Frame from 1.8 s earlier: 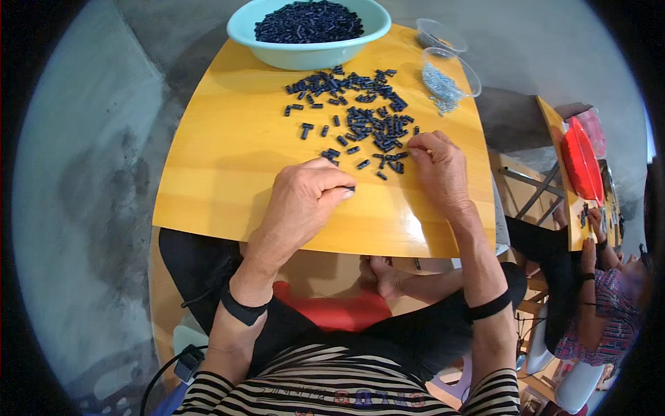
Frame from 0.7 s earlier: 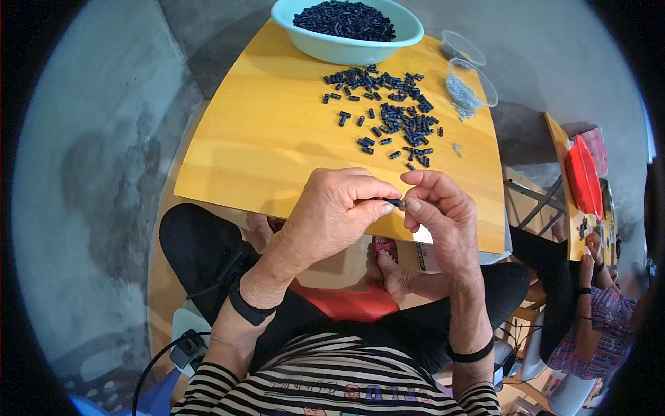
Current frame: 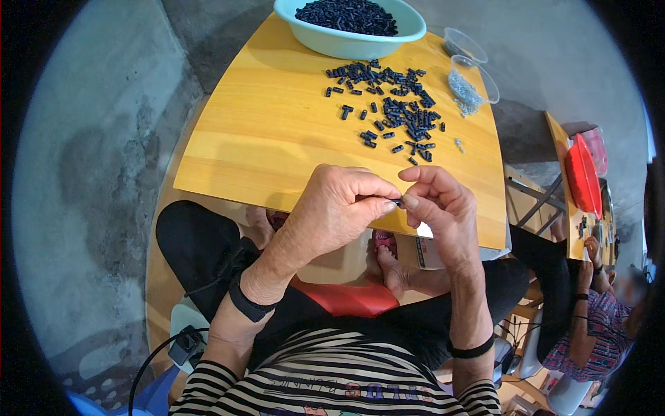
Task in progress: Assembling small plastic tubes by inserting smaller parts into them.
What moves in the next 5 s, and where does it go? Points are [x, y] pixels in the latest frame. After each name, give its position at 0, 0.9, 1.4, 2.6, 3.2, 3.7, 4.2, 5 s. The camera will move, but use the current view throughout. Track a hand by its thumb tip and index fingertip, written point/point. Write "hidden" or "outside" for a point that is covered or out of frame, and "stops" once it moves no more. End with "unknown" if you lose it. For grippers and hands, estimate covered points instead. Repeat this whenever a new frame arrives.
dark plastic tube: [396, 202] [408, 201] [407, 195] [404, 192] [406, 193] [404, 183] [410, 185] [391, 200]
small silvery spring: [402, 203] [411, 201] [412, 195] [408, 193] [410, 194] [407, 182] [402, 189] [393, 199]
left hand: [388, 205]/[393, 195] [403, 205]/[410, 200] [400, 199]/[408, 186] [397, 196]/[404, 185] [400, 197]/[406, 187] [398, 188]/[403, 179] [388, 173]/[400, 174] [389, 204]/[392, 200]
right hand: [406, 201]/[405, 179] [410, 197]/[396, 171] [419, 193]/[404, 170] [410, 196]/[404, 172] [411, 195]/[405, 171] [411, 191]/[406, 168] [416, 186]/[414, 179] [433, 198]/[429, 184]

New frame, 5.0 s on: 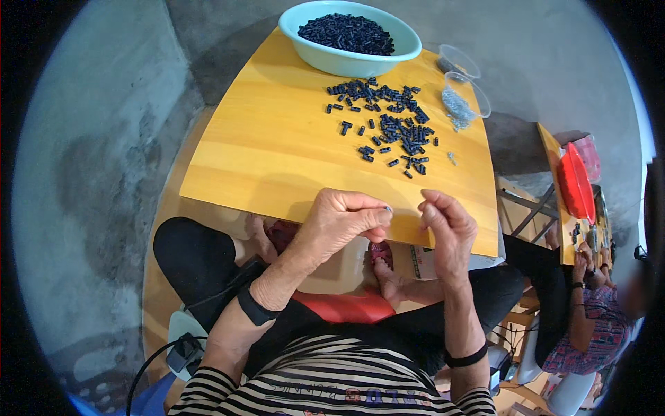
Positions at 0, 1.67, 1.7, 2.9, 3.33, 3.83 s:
small dark plastic insert: [407, 175] [405, 197] [405, 197] [399, 200] [396, 202] [394, 205]
right hand: [427, 208]/[424, 195] [414, 201]/[410, 192] [413, 201]/[409, 192] [406, 200]/[401, 194] [402, 204]/[398, 197] [400, 205]/[396, 199]

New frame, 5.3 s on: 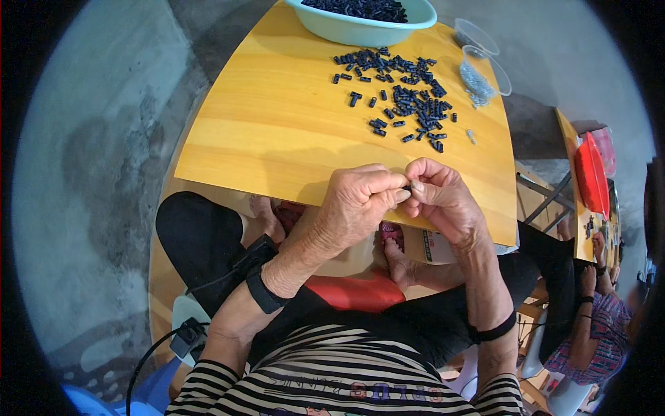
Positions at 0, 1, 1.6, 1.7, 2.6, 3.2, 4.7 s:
left hand: [402, 194]/[407, 188] [405, 196]/[412, 190] [405, 196]/[411, 187] [405, 196]/[410, 186] [405, 190]/[409, 185] [399, 185]/[401, 175] [397, 181]/[391, 178]
right hand: [415, 182]/[408, 179] [414, 182]/[410, 179] [422, 171]/[415, 173] [422, 170]/[413, 173] [414, 172]/[410, 172] [410, 182]/[410, 172] [396, 172]/[396, 170]

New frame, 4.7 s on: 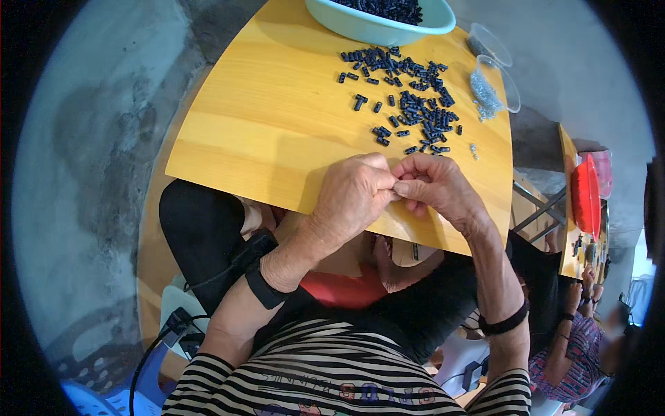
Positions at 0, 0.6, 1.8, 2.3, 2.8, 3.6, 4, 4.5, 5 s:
left hand: [394, 193]/[389, 189] [396, 200]/[396, 192] [392, 200]/[392, 189] [395, 196]/[395, 184] [394, 195]/[395, 179] [403, 206]/[407, 196] [401, 206]/[403, 197] stops
right hand: [395, 184]/[395, 180] [416, 116]/[392, 115] [391, 133]/[360, 132] [412, 189]/[411, 183] [407, 192]/[406, 188] [418, 191]/[415, 185] [416, 194]/[412, 188] stops

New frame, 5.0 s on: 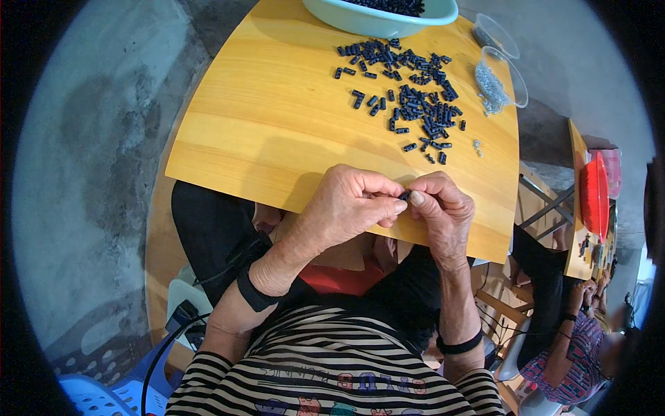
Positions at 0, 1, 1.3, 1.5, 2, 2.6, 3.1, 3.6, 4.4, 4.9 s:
left hand: [399, 205]/[399, 198] [394, 183]/[400, 175] [394, 182]/[400, 175] [393, 181]/[398, 174] [399, 191]/[400, 181] [401, 186]/[397, 170] [400, 187]/[396, 171] [398, 193]/[401, 180] [393, 182]/[386, 168] [393, 189]/[390, 183]
right hand: [410, 195]/[410, 191] [407, 180]/[408, 172] [406, 178]/[406, 171] [404, 176]/[406, 169] [437, 113]/[405, 112] [369, 152]/[353, 130] [356, 177]/[342, 141] [415, 122]/[367, 123] [365, 156]/[351, 133] [398, 208]/[404, 180]

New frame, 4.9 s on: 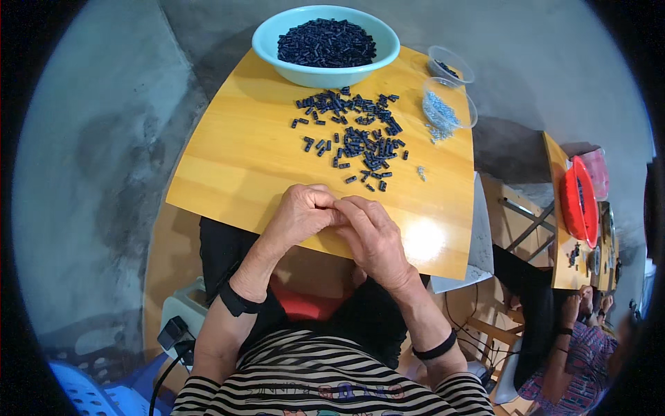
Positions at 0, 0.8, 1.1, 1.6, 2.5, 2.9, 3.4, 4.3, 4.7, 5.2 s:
dark plastic tube: [350, 179] [350, 179] [350, 179] [350, 179] [350, 179] [350, 179] [350, 179] [349, 179] [321, 184] [312, 182]
left hand: [342, 215]/[340, 211] [302, 157]/[301, 150] [311, 153]/[311, 136] [308, 149]/[312, 139] [304, 148]/[309, 139] [306, 142]/[310, 135] [315, 158]/[315, 147] [314, 158]/[313, 147] [310, 182]/[309, 168] [316, 189]/[314, 175]
right hand: [343, 230]/[341, 205] [503, 250]/[508, 235] [504, 251]/[509, 239] [491, 260]/[490, 251] [450, 199]/[450, 185] [385, 206]/[383, 194] [384, 209]/[382, 196] [361, 183]/[360, 178] [334, 188]/[332, 183] [335, 176]/[334, 168]

